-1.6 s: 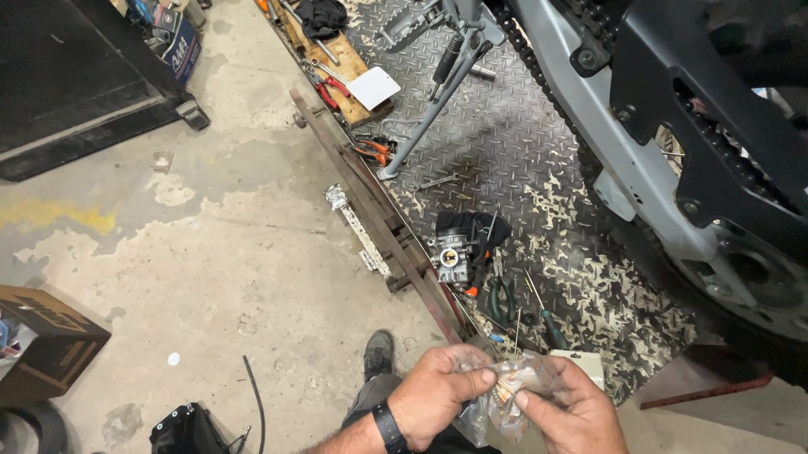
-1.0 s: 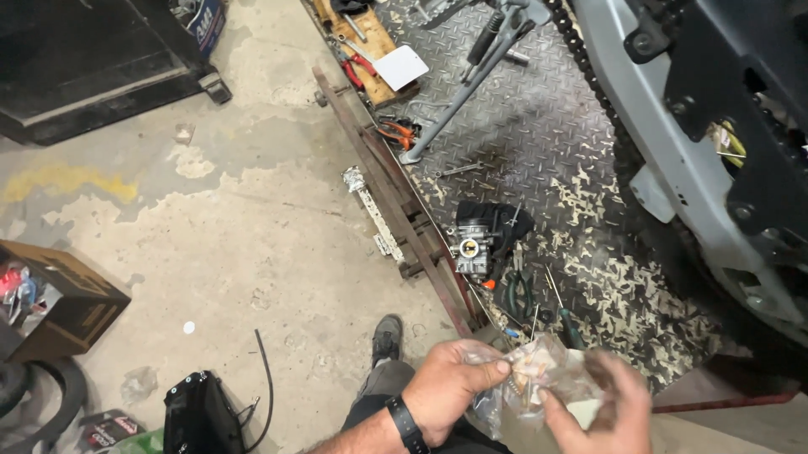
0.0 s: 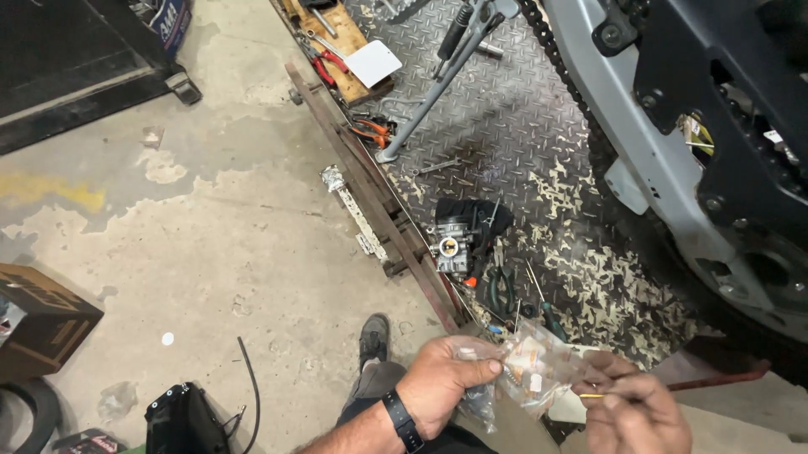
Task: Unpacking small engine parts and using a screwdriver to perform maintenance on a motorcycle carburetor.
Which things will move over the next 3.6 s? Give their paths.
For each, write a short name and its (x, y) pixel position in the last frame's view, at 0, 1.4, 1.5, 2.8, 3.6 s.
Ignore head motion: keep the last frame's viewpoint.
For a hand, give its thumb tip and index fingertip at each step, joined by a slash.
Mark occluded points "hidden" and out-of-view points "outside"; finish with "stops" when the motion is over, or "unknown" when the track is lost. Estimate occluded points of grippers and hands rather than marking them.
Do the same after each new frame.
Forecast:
clear printed plastic parts bag: (540, 367) (553, 358) (556, 362) (571, 363) (581, 362)
small clear bag with dark parts: (477, 388) (483, 392) (485, 394) (487, 401) (494, 399)
left hand: (502, 367)/(499, 351) (509, 367)/(507, 350) (514, 373)/(513, 351) (513, 359)/(521, 363) (522, 360)/(513, 361)
right hand: (604, 406)/(606, 399) (548, 398)/(550, 365) (543, 392)/(551, 367) (561, 395)/(552, 365) (571, 377)/(561, 372)

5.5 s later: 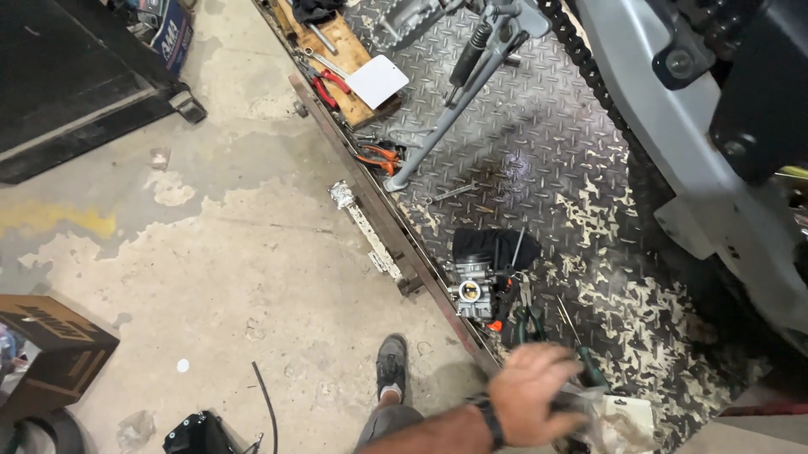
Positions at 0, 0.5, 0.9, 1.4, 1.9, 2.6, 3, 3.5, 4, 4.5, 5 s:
thin brass needle screw: hidden hidden hidden (574, 431) outside (456, 436) (425, 439) (395, 438) (389, 418) (399, 424) (441, 428)
metal carburetor with black hose: (473, 291) (473, 291) (481, 285) (500, 437) outside outside (322, 446) (315, 432) (292, 411) (310, 421) (359, 442)
left hand: (586, 419)/(583, 365) (435, 292)/(509, 264) (463, 312)/(486, 235) outside/(449, 329) outside/(418, 417) outside/(320, 335) outside/(300, 327) outside/(285, 319) outside/(275, 309) outside/(280, 327) outside/(318, 344)

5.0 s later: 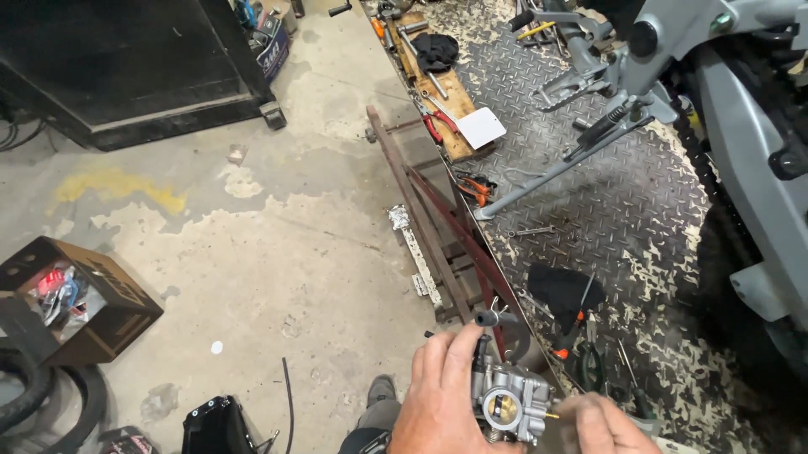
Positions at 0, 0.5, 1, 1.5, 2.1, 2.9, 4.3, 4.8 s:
thin brass needle screw: (553, 416) (583, 418) (583, 414) (583, 409) (577, 404) (568, 395) (561, 398) (560, 403)
metal carburetor with black hose: (513, 402) (555, 414) (578, 421) (564, 399) (534, 385) (539, 388) (536, 390) (532, 394)
left hand: (533, 443)/(481, 321) outside/(515, 333) outside/(529, 340) (587, 435)/(524, 313) (543, 421)/(501, 304) (549, 420)/(501, 308) (545, 424)/(498, 309) (536, 425)/(498, 315)
right hand: (572, 407)/(549, 408) (612, 421)/(590, 406) (602, 422)/(595, 420) (590, 419)/(584, 396) (570, 396)/(566, 391) (573, 395)/(566, 393) (572, 399)/(566, 391) (568, 392)/(561, 407)

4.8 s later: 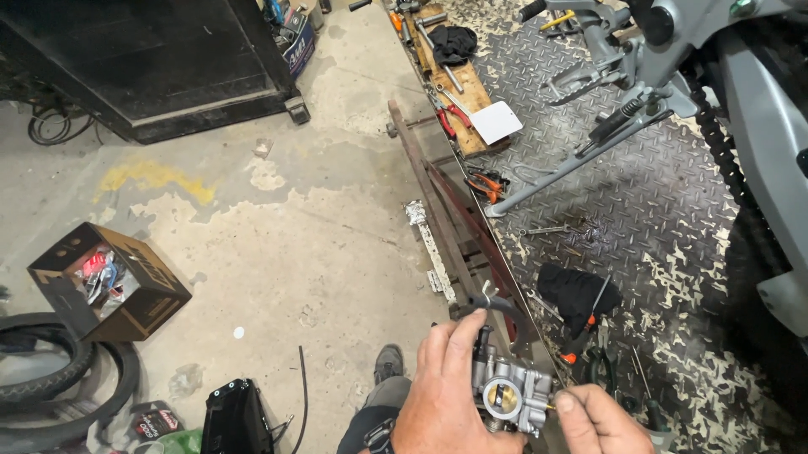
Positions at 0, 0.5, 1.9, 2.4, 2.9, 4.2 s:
thin brass needle screw: (552, 407) hidden hidden hidden hidden (544, 372)
metal carburetor with black hose: (514, 396) (513, 401) (498, 373) (508, 351) (498, 335) (516, 333)
left hand: (516, 428)/(484, 313) (519, 433)/(486, 314) (474, 398)/(503, 299) (489, 376)/(508, 293) (487, 359)/(492, 281) (514, 358)/(504, 266)
right hand: (560, 396)/(554, 411) (556, 415)/(551, 412) unknown

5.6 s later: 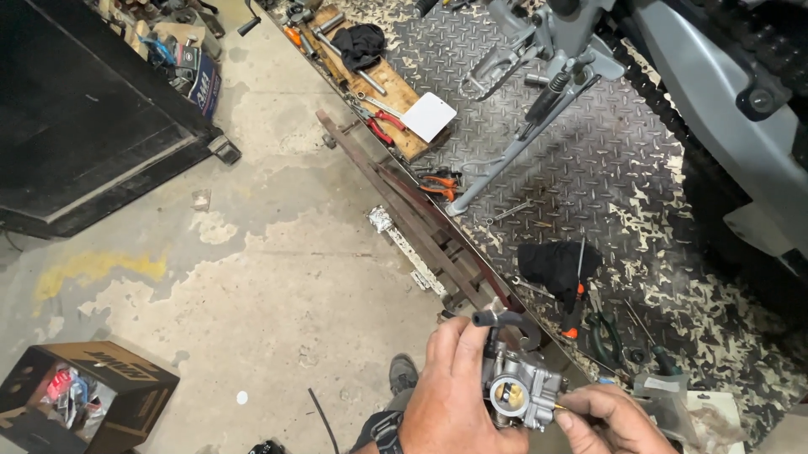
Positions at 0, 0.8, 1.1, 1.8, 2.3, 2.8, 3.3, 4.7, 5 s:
thin brass needle screw: (559, 406) (561, 410) (559, 412) (555, 410) (555, 410) (553, 408) (536, 416) (557, 438) outside
metal carburetor with black hose: (523, 391) (521, 396) (520, 399) (513, 398) (514, 398) (513, 395) (506, 399) (543, 411) (562, 348)
left hand: (518, 423)/(492, 320) (517, 427)/(488, 325) (519, 425)/(487, 320) (509, 430)/(484, 315) (512, 432)/(485, 323) (513, 427)/(482, 314) (502, 432)/(472, 325) (521, 440)/(526, 337) (535, 383)/(540, 285)
right hand: (563, 416)/(566, 400) (564, 425)/(563, 400) (564, 420)/(563, 406) (561, 418)/(556, 408) (559, 419)/(558, 404) (558, 419)/(559, 404) (541, 425)/(540, 411) (560, 449)/(563, 442) outside

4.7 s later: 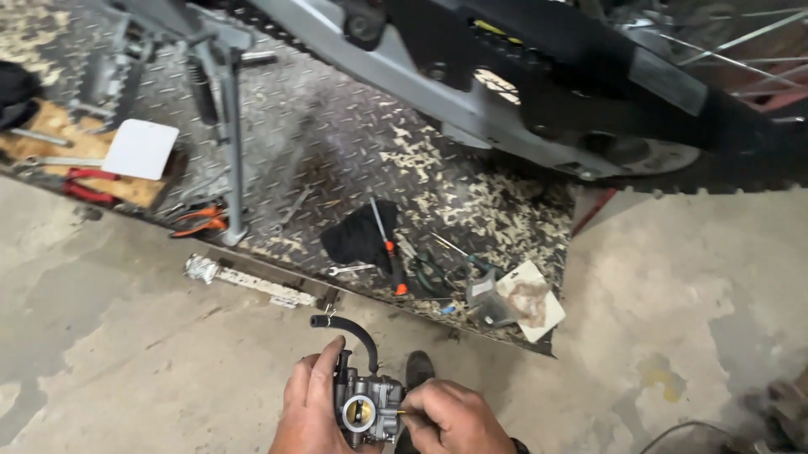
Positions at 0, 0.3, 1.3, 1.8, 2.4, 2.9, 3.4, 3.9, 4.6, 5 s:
clear printed plastic parts bag: (526, 301) (526, 301) (550, 291) (551, 333) (498, 343) (497, 334) (496, 326) (486, 325) (495, 333) (492, 336)
thin brass needle screw: (404, 411) (507, 383) hidden hidden hidden (527, 348) (511, 352) hidden hidden hidden
metal carburetor with black hose: (370, 407) (365, 331) (349, 259) (335, 271) stops
left hand: (377, 437)/(341, 336) (373, 368)/(333, 275) (355, 293)/(307, 226) (430, 351)/(405, 316) (500, 366)/(483, 330) (495, 348)/(488, 318) (505, 360)/(485, 307) (489, 346)/(477, 316) (481, 339)/(479, 327) (475, 336)/(464, 337)
right hand: (410, 420)/(411, 411) (505, 399)/(504, 384) (567, 297)/(567, 296) (582, 333)/(586, 336) (589, 342)/(580, 331) (542, 356)/(539, 343) (525, 355)/(519, 348) (559, 336)/(545, 322) (512, 322)/(500, 308) (521, 322)/(506, 306)

